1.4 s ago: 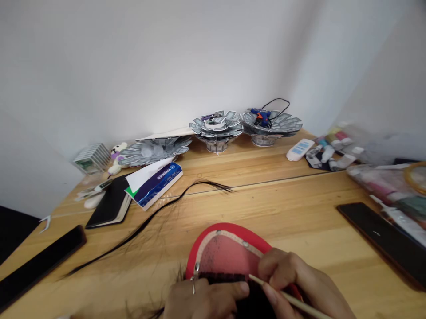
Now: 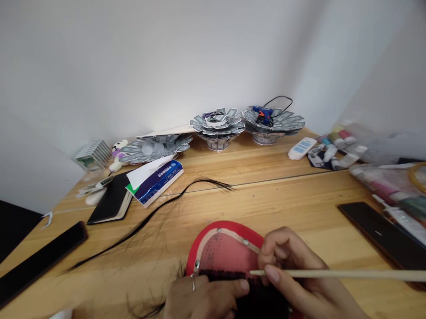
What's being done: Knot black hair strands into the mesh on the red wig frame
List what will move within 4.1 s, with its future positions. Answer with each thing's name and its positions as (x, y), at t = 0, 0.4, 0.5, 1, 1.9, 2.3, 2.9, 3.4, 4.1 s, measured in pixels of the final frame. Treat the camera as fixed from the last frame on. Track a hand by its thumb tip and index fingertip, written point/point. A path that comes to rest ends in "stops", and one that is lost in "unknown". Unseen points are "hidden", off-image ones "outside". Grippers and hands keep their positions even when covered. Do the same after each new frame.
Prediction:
long wooden stick tool: (346, 274) (350, 274) (349, 280) (351, 268) (349, 253) (347, 252) (346, 249) (308, 232) (332, 251)
right hand: (260, 260)/(265, 268) (262, 261)/(266, 272) (265, 263)/(269, 277) (261, 255)/(264, 268) (263, 251)/(264, 260) (263, 253)/(259, 263) (262, 252)/(258, 265) (264, 245)/(263, 262) (271, 259)/(273, 286)

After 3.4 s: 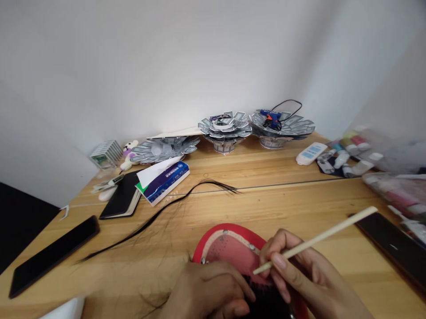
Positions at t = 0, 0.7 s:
long wooden stick tool: (315, 239) (339, 259)
left hand: (249, 311)/(247, 315) (242, 294)/(247, 312)
right hand: (270, 249)/(268, 266) (277, 263)/(278, 290)

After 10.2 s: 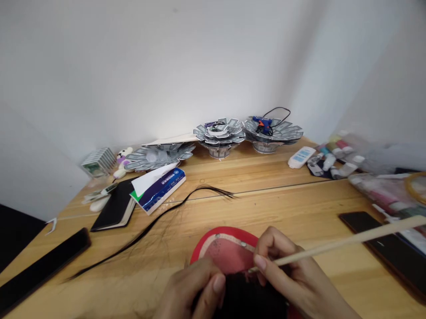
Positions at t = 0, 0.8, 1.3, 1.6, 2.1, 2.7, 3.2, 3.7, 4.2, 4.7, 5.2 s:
long wooden stick tool: (338, 243) (316, 235) (309, 234) (306, 231) (305, 231) (306, 231) (306, 231) (307, 231) (310, 233) (310, 235) (319, 239)
right hand: (251, 252)/(261, 270) (252, 245)/(257, 260) (257, 246)/(256, 257) (256, 247)/(257, 262) (259, 248)/(258, 263) (258, 247)/(257, 261) (258, 247)/(258, 261) (258, 248)/(256, 264) (260, 249)/(257, 265) (260, 247)/(257, 264) (262, 249)/(262, 276)

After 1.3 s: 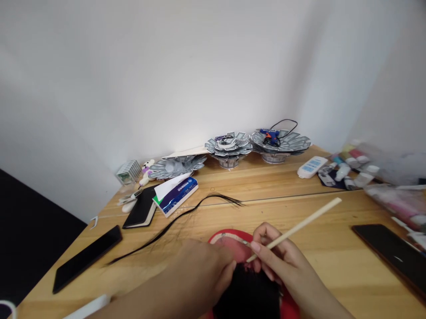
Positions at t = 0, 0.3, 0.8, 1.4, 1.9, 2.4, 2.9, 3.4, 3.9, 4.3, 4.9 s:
long wooden stick tool: (294, 229) (292, 228) (291, 227) (292, 228) (292, 227) (293, 227) (296, 229) (296, 231) (304, 235) (314, 238) (300, 235)
left hand: (226, 259)/(222, 275) (228, 269)/(225, 277) (225, 270)/(237, 280) (233, 268)/(242, 283) (234, 276)/(240, 292) (240, 288)/(239, 297) (237, 289)/(240, 307) (236, 273)/(231, 300) (235, 272)/(231, 299) (234, 268)/(230, 296) (227, 257)/(237, 284)
right hand: (250, 236)/(254, 250) (250, 236)/(254, 254) (251, 237)/(255, 254) (250, 236)/(254, 253) (251, 236)/(254, 253) (251, 237)/(253, 255) (252, 237)/(254, 256) (254, 238)/(254, 256) (257, 241)/(259, 266) (258, 242)/(259, 268) (253, 240)/(251, 261)

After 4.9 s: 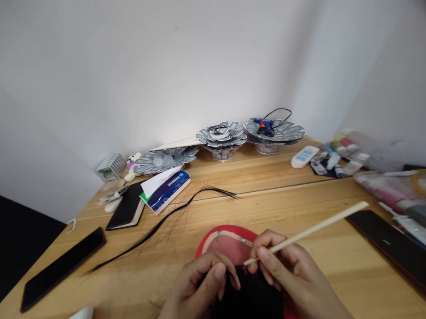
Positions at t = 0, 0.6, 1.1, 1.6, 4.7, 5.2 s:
long wooden stick tool: (307, 233) (302, 230) (288, 220) (284, 217) hidden (412, 285)
small bunch of black hair strands: (226, 270) (226, 269) (229, 271) (235, 283) hidden hidden
left hand: (225, 264)/(237, 290) (226, 256)/(233, 284) (225, 260)/(229, 290) (232, 274)/(236, 301) (238, 297)/(249, 292) unknown
right hand: (254, 242)/(252, 263) (254, 244)/(252, 266) (248, 234)/(257, 256) (245, 236)/(259, 262) unknown

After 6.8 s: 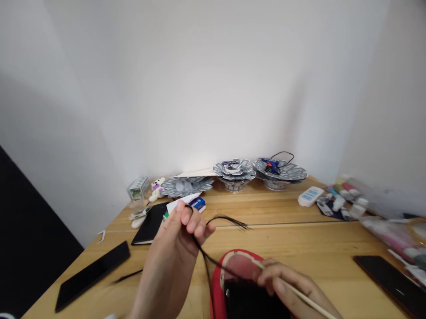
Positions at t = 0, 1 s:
long wooden stick tool: (301, 295) (331, 278)
small bunch of black hair strands: (203, 253) (253, 253)
left hand: (190, 201)/(188, 225) (250, 244)/(253, 279)
right hand: (273, 262)/(260, 269) (262, 227)/(258, 239)

